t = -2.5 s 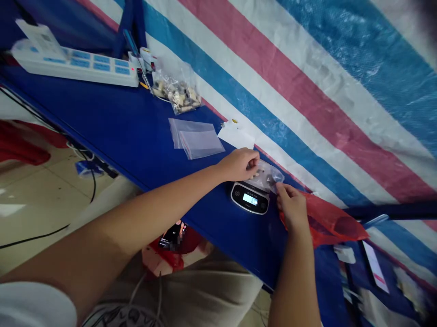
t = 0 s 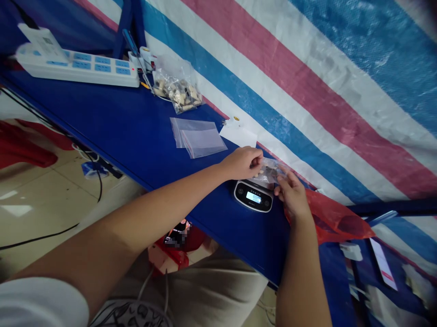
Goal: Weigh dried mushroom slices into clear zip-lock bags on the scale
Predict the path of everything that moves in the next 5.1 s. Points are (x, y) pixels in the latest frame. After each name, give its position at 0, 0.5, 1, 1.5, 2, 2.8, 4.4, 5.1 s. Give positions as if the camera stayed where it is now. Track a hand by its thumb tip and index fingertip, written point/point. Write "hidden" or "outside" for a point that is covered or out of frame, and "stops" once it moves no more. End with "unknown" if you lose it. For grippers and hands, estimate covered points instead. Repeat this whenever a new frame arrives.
clear zip-lock bag of mushroom slices: (271, 172) (272, 171) (276, 165) (279, 150) (269, 168) stops
left hand: (259, 166)/(258, 166) (259, 166)/(258, 166) (252, 145)/(248, 147) (246, 139)/(242, 143) (249, 143)/(244, 147) stops
right hand: (276, 177)/(278, 166) (278, 175)/(276, 171) (292, 167)/(286, 165) (299, 146)/(296, 149) (317, 177)/(307, 182) (300, 184)/(301, 180) (304, 182)/(304, 182) (306, 186)/(306, 184)

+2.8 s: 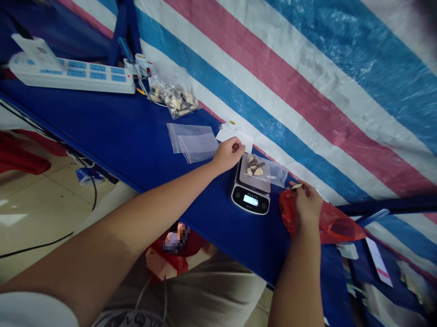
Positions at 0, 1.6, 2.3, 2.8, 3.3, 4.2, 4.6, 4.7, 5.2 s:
few dried mushroom slices: (298, 187) (300, 185) (304, 187) (304, 185) (304, 184) (305, 185) stops
right hand: (295, 186)/(297, 181) (300, 184)/(299, 184) (302, 188)/(301, 186) (302, 185)/(300, 184) (301, 182)/(301, 184) (300, 185)/(304, 187) (304, 188)/(308, 182) (304, 189)/(309, 181) (303, 186)/(306, 186)

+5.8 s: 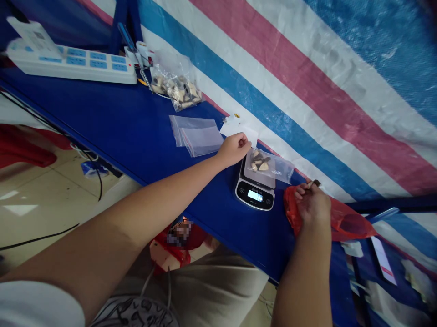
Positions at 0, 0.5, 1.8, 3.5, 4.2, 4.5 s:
few dried mushroom slices: (313, 183) (311, 184) (298, 177) hidden hidden hidden
left hand: (249, 144)/(245, 147) (250, 144)/(244, 148) (258, 150)/(256, 149) (248, 137)/(245, 143) (248, 138)/(245, 143) (250, 139)/(241, 146)

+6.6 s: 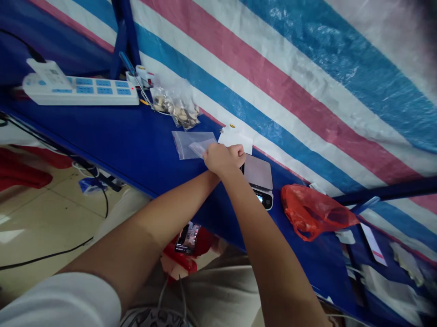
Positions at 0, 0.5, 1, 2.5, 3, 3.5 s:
clear zip-lock bag: hidden (250, 215) (251, 253) hidden (257, 268) (254, 265)

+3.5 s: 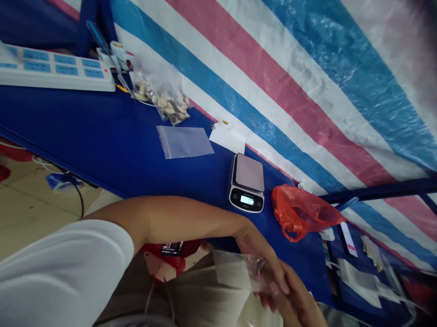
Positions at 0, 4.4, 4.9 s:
clear zip-lock bag: (242, 272) (254, 255) (256, 256)
handful of dried mushroom slices: hidden (305, 193) (304, 206)
left hand: (280, 287)/(302, 289) (295, 252)/(292, 250) (296, 251)/(292, 251)
right hand: (272, 281)/(266, 260) (313, 173)/(316, 183) unknown

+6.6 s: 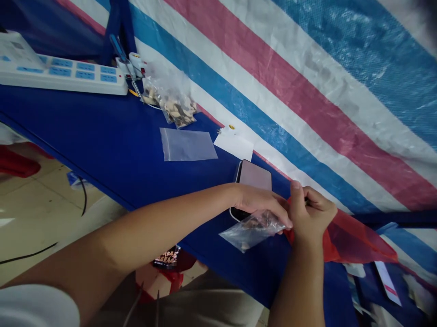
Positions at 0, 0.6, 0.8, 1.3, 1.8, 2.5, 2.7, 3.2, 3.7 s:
clear zip-lock bag: (253, 231) (257, 241) (258, 239) (259, 235) (260, 234) (260, 231) (262, 228) (265, 203) (288, 186)
handful of dried mushroom slices: (306, 200) (300, 200) (298, 201) (293, 201) (292, 205) (260, 231) (265, 222) (262, 208) (266, 194)
left hand: (293, 228)/(290, 226) (299, 242)/(295, 232) (299, 239)/(294, 231) (297, 231)/(294, 224) (298, 228)/(295, 223) (294, 222)/(296, 218) (286, 216)/(295, 211) (284, 195)/(292, 201) (283, 194)/(286, 186)
right hand: (291, 183)/(292, 207) (328, 175)/(318, 203) (329, 176)/(317, 200) (305, 180)/(289, 195) (311, 182)/(286, 193) (323, 183)/(290, 191) (316, 186)/(287, 192) (292, 189)/(291, 181) (320, 185)/(318, 179)

